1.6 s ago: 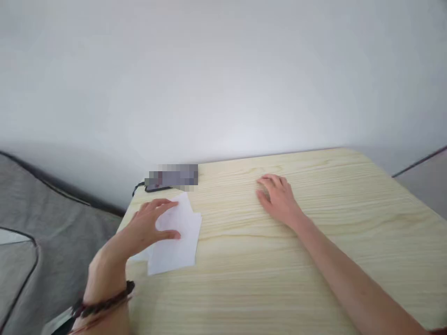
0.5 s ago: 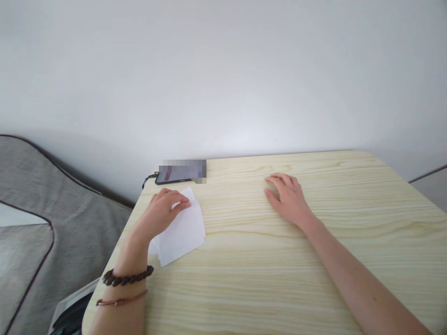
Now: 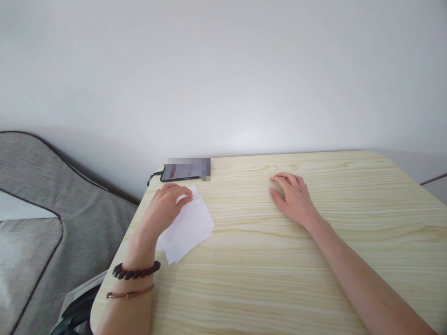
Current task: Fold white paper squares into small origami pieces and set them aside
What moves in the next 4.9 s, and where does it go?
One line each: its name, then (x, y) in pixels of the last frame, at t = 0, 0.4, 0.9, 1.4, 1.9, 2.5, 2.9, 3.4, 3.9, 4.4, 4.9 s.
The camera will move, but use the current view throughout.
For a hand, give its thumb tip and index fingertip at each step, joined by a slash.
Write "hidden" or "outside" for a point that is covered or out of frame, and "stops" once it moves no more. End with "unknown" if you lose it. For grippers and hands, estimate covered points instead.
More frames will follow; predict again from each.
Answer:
white paper square: (186, 227) (186, 223) (242, 201) (259, 207) (267, 188) (264, 194) (266, 192) (266, 193) (265, 187) (262, 194) (263, 193)
left hand: (190, 197)/(191, 199) (188, 198)/(195, 195) (237, 178)/(240, 179) (252, 183)/(251, 184) (258, 187)/(256, 187) (262, 189)/(256, 186) (259, 188)/(255, 189) (249, 176)/(254, 188) (246, 174)/(260, 197) (251, 176)/(258, 197) (257, 187)/(258, 189)
right hand: (272, 189)/(271, 180) (272, 189)/(271, 180) (278, 182)/(273, 178) (265, 195)/(264, 197) (276, 186)/(273, 188) (274, 191)/(268, 190) (277, 187)/(271, 189) (279, 188)/(276, 192) (280, 186)/(273, 188) (279, 193)/(265, 184) (289, 188)/(268, 182)

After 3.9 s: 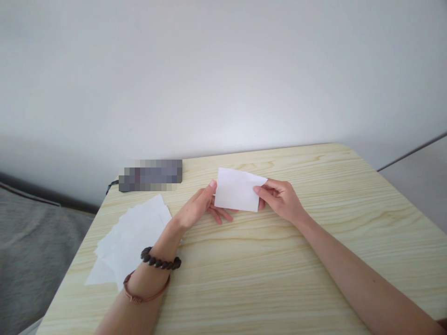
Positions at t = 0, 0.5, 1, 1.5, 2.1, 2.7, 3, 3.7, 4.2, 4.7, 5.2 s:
white paper square: (239, 191) (236, 199) stops
left hand: (215, 180)/(236, 201) (221, 181)/(232, 202) (229, 193)/(233, 194) (232, 191)/(235, 200) (233, 193)/(235, 195) (233, 194)/(235, 195) (233, 193)/(235, 194) (232, 189)/(233, 196) (231, 190)/(232, 194) stops
right hand: (254, 189)/(248, 191) (254, 196)/(239, 187) (263, 191)/(241, 185) (249, 195)/(246, 194) (249, 196)/(247, 193) (250, 195)/(246, 191) (250, 196)/(246, 192) (250, 200)/(246, 192) (249, 200)/(247, 191) (251, 198)/(247, 189) (251, 198)/(247, 188)

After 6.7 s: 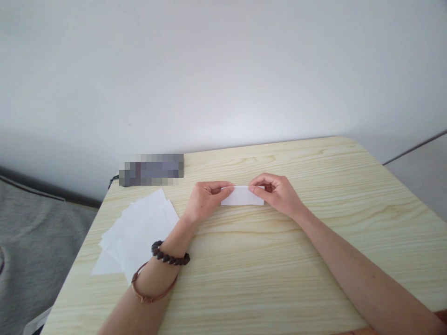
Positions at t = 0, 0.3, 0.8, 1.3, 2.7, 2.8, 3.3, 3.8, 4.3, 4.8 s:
white paper square: (242, 195) (245, 203) (237, 196) (232, 191) (242, 199) (243, 198) (240, 192) (242, 194) (239, 194) (236, 195)
left hand: (235, 188)/(236, 190) (238, 192)/(241, 194) (228, 188)/(229, 190) (224, 183)/(225, 183) (234, 191)/(233, 198) (232, 188)/(230, 198) (228, 185)/(229, 192) (233, 195)/(239, 191) (231, 193)/(237, 187) (229, 192)/(238, 185)
right hand: (248, 189)/(248, 191) (241, 195)/(242, 197) (252, 193)/(252, 196) (260, 183)/(258, 185) (249, 191)/(252, 196) (253, 187)/(253, 195) (253, 187)/(268, 198) (249, 193)/(249, 190) (253, 199)/(242, 192) (257, 200)/(241, 195)

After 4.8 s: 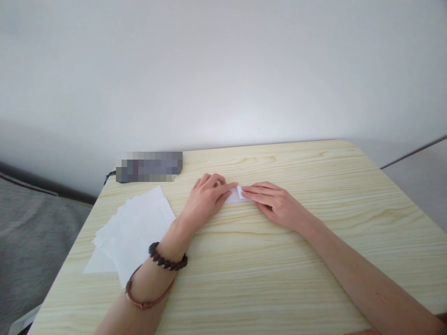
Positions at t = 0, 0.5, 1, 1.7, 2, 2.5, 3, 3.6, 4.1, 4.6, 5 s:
white paper square: (236, 195) (235, 194) (235, 194) (237, 193) (236, 194) (238, 193) (238, 194) (236, 200) (236, 216) (235, 213) (236, 211)
left hand: (229, 191)/(237, 184) (230, 192)/(238, 185) (229, 192)/(237, 186) (238, 198)/(236, 187) (239, 197)/(235, 187) (238, 197)/(235, 186) (240, 197)/(238, 184) (240, 197)/(241, 201) (241, 202)/(243, 207) (233, 201)/(234, 208) (233, 199)/(234, 207)
right hand: (256, 201)/(240, 195) (257, 202)/(239, 197) (256, 202)/(239, 198) (253, 198)/(241, 188) (249, 198)/(238, 190) (259, 199)/(256, 205) (251, 193)/(246, 187) (246, 198)/(246, 202) (247, 205)/(249, 211) (259, 204)/(261, 209) (263, 193)/(265, 204)

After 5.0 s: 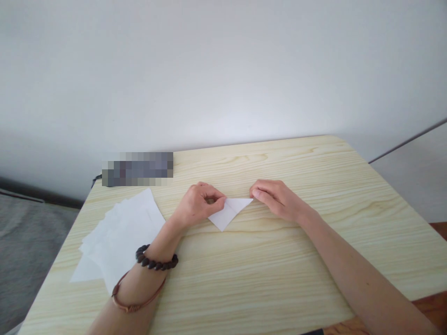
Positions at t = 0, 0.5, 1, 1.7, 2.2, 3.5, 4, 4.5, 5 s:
white paper square: (228, 211) (237, 210) (242, 211) (236, 185) (234, 186) (236, 188) stops
left hand: (224, 200)/(226, 207) (224, 197)/(232, 197) (228, 203)/(237, 204) (230, 198)/(232, 193) (228, 195)/(227, 200) (233, 203)/(241, 199) (231, 200)/(240, 197) (234, 200)/(238, 198) (231, 199)/(236, 200)
right hand: (254, 192)/(256, 203) (255, 196)/(262, 204) (247, 192)/(246, 186) (246, 194)/(245, 196) (245, 197)/(243, 196) (247, 188)/(254, 190) (246, 190)/(251, 190) (245, 190)/(251, 189) (249, 190)/(254, 196)

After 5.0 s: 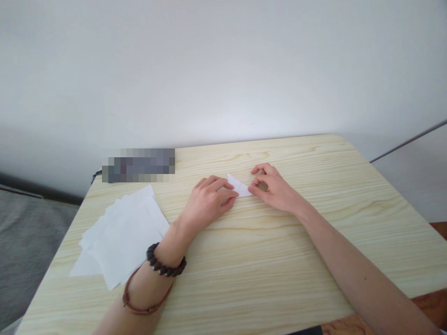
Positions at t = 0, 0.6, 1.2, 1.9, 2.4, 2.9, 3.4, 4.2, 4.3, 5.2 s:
left hand: (233, 197)/(238, 197) (232, 194)/(233, 195) (230, 196)/(241, 194) (229, 196)/(239, 195) (232, 202)/(240, 199) (235, 201)/(239, 199) (232, 195)/(232, 200) (229, 189)/(233, 185) stops
right hand: (250, 188)/(255, 193) (251, 188)/(253, 194) (248, 185)/(254, 190) (248, 188)/(254, 190) (249, 191)/(254, 185) (261, 189)/(256, 183) (259, 188)/(251, 180) (251, 185)/(247, 189) (249, 190)/(245, 190) (251, 190)/(242, 193)

